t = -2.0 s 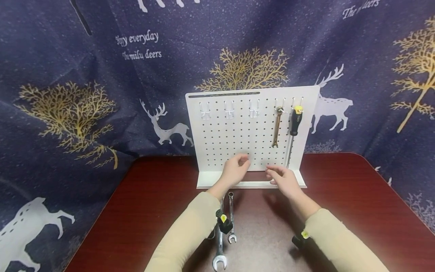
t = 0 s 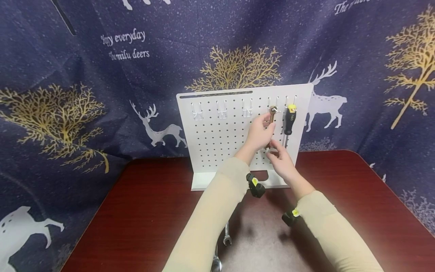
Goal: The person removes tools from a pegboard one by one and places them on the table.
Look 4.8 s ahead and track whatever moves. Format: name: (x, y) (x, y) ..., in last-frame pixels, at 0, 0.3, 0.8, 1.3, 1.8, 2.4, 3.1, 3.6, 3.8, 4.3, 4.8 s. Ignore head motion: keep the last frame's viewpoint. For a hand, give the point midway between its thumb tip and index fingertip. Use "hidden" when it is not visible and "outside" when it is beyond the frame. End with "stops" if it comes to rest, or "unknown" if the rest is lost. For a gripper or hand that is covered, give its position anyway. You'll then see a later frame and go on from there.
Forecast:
gold combination wrench: (271, 128) (271, 130) (276, 135) (277, 136) (278, 138) (271, 149) (259, 164) (252, 172) (250, 175) (243, 185) (239, 194)
left hand: (272, 117) (273, 118) (277, 121) (279, 122) (280, 121) (275, 124) (261, 140) (255, 149) (251, 152) (245, 163) (240, 170)
right hand: (269, 146) (267, 149) (273, 154) (275, 155) (275, 155) (269, 165) (258, 178) (250, 185) (248, 187) (241, 194) (238, 200)

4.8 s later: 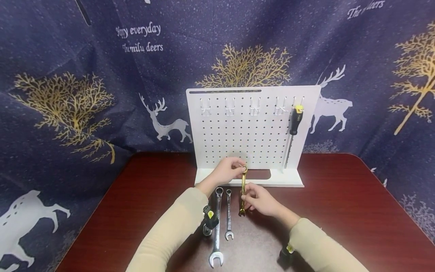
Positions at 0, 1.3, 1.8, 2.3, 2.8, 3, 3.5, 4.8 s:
gold combination wrench: (243, 190) (240, 208) (240, 212) (240, 215) (239, 215) (239, 215) (239, 216) (242, 221)
left hand: (245, 168) (240, 183) (238, 188) (236, 190) (237, 192) (238, 193) (238, 194) (260, 166)
right hand: (241, 197) (239, 209) (240, 208) (241, 203) (241, 202) (241, 201) (241, 199) (272, 182)

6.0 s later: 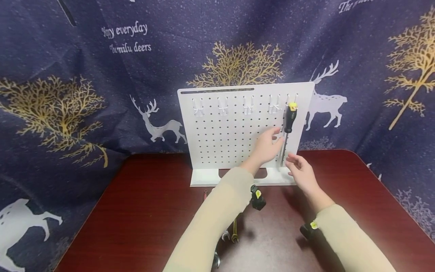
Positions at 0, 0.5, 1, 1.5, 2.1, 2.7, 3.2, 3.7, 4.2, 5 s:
black and yellow screwdriver: (287, 132) (288, 132) (288, 136) (290, 137) (291, 137) (293, 140) (290, 144) (282, 151) (268, 158) (254, 174)
left hand: (283, 132) (288, 122) (288, 120) (291, 121) (292, 120) (294, 121) (293, 124) (285, 130) (272, 136) (253, 148)
right hand: (288, 158) (286, 155) (283, 158) (284, 160) (284, 161) (285, 163) (283, 167) (273, 175) (260, 182) (250, 198)

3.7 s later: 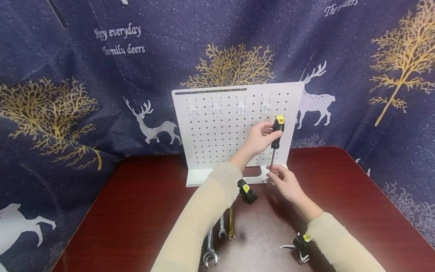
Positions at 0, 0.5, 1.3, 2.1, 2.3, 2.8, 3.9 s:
black and yellow screwdriver: (275, 149) (261, 156) (248, 173) (245, 190) (244, 193) (244, 202) (244, 216)
left hand: (277, 128) (265, 135) (247, 146) (243, 163) (243, 167) (241, 171) (240, 185)
right hand: (267, 172) (254, 180) (245, 195) (242, 209) (242, 210) (243, 214) (245, 214)

